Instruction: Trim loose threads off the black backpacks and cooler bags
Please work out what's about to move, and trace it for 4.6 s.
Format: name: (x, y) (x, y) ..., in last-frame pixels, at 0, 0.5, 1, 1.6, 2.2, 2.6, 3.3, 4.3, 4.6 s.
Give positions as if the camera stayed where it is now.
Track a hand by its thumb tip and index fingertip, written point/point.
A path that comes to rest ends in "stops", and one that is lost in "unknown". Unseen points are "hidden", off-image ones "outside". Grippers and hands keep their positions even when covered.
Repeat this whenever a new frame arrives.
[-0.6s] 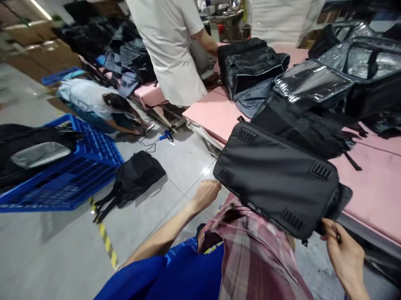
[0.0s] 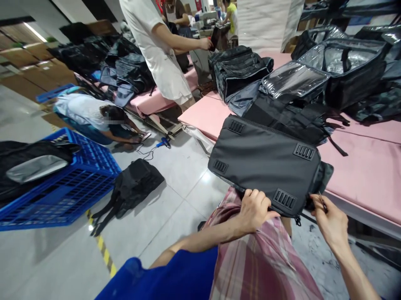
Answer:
black camouflage backpack: (271, 158) (269, 157) (264, 148) (284, 141) (299, 147) (297, 147) (307, 140) (301, 141) (295, 149)
small black thread snips: (323, 203) (321, 207) (338, 156) (376, 154) (399, 220) (374, 210) (397, 198) (342, 165) (344, 171)
left hand: (279, 213)/(267, 205) (264, 209)/(265, 213) (278, 172)/(281, 171) (333, 176)/(324, 174) (374, 183)/(359, 185) (368, 187)/(352, 190) (373, 118)/(354, 124) (369, 120)/(355, 124) (299, 106)/(302, 105)
right hand: (315, 199)/(311, 195) (314, 205)/(309, 200) (328, 158)/(320, 156) (368, 154)/(357, 152) (384, 214)/(391, 209) (378, 216)/(385, 210) (380, 195)/(380, 190) (341, 165)/(342, 163) (339, 169)/(344, 165)

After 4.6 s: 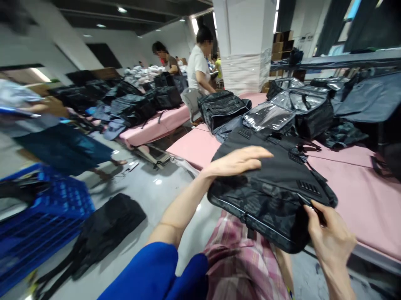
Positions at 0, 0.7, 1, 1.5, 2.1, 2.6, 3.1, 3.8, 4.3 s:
black camouflage backpack: (271, 187) (270, 191) (277, 193) (274, 186) (273, 178) (291, 180) (288, 178) (288, 181) (267, 196)
small black thread snips: (315, 211) (326, 207) (264, 158) (273, 150) (278, 134) (297, 138) (382, 217) (322, 285) (344, 263)
left hand: (260, 158)/(265, 155) (244, 151)/(244, 138) (238, 158)/(242, 152) (226, 164)/(225, 169) (230, 197)/(230, 206) (285, 180)/(291, 174) (305, 154)/(311, 135) (329, 171)/(322, 161) (268, 236)/(279, 228)
right hand: (310, 209)/(314, 204) (313, 195)/(321, 185) (270, 157)/(267, 142) (277, 151)/(273, 136) (271, 133)/(277, 128) (287, 132)/(287, 130) (377, 210)/(367, 204) (323, 271)/(309, 259) (324, 257)/(328, 243)

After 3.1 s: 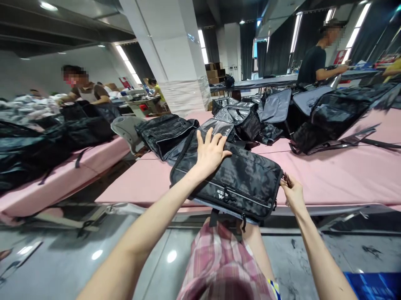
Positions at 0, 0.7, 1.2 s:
black camouflage backpack: (229, 177) (231, 180) (219, 200)
small black thread snips: (288, 180) (270, 250) (283, 224)
left hand: (233, 153)/(232, 139) (253, 161)/(248, 155) (224, 236)/(232, 223)
right hand: (283, 176)/(281, 174) (267, 238)/(260, 236) (270, 227)/(273, 215)

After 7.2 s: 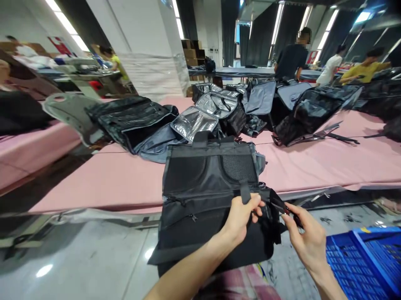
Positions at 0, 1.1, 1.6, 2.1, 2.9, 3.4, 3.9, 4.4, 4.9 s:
small black thread snips: (288, 213) (282, 214) (287, 214) (291, 204) (291, 210) (290, 210) (286, 208) (287, 214) (291, 215)
left hand: (263, 196)/(262, 203) (265, 206)/(267, 214) (264, 201)/(266, 207) (272, 205)/(271, 207) (273, 202)/(271, 206) (275, 205)/(274, 209) (275, 207)/(273, 212) (278, 218)/(275, 219) (276, 218)/(275, 219)
right hand: (286, 217)/(285, 208) (282, 212)/(279, 209) (278, 208)/(275, 211) (280, 203)/(277, 206) (292, 214)/(291, 207) (292, 215)/(290, 208) (292, 215)/(291, 207) (295, 216)/(290, 209) (297, 219)/(293, 211)

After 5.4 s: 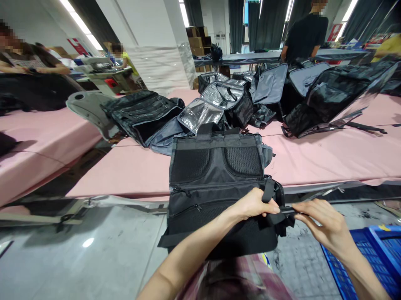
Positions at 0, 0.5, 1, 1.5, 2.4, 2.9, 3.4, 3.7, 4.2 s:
black camouflage backpack: (221, 192) (222, 194) (219, 193) (221, 194) (221, 199) (234, 168) (234, 170) (218, 197) (218, 198)
small black thread snips: (289, 210) (287, 197) (282, 199) (281, 197) (286, 200) (292, 206) (294, 209) (289, 203) (291, 207)
left hand: (280, 214)/(279, 214) (278, 220)/(280, 214) (268, 189)/(264, 195) (275, 194)/(271, 198) (274, 201)/(274, 204) unknown
right hand: (300, 218)/(296, 212) (271, 198)/(272, 199) (285, 205)/(285, 197) (285, 204)/(283, 197) (291, 208)/(288, 203) (282, 207)/(282, 201) (286, 205)/(283, 199) (295, 210)/(291, 203) (290, 210)/(287, 205)

